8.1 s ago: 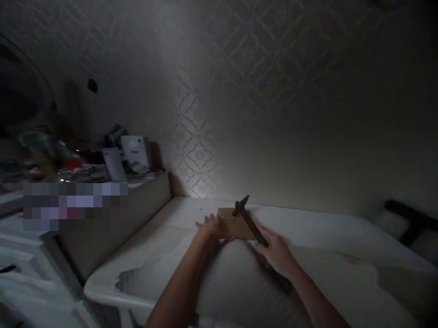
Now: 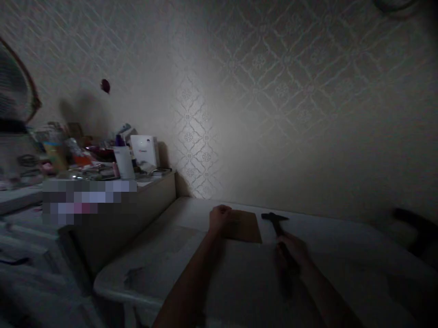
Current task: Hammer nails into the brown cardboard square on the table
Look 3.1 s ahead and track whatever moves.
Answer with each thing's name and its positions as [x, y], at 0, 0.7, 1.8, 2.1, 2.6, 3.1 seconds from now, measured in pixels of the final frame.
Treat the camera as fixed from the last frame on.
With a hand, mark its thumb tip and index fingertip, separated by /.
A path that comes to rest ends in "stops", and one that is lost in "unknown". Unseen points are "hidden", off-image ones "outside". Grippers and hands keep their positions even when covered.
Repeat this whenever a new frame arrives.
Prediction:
left hand: [228, 211]/[231, 210] [238, 216]/[241, 214] [238, 222]/[242, 219] stops

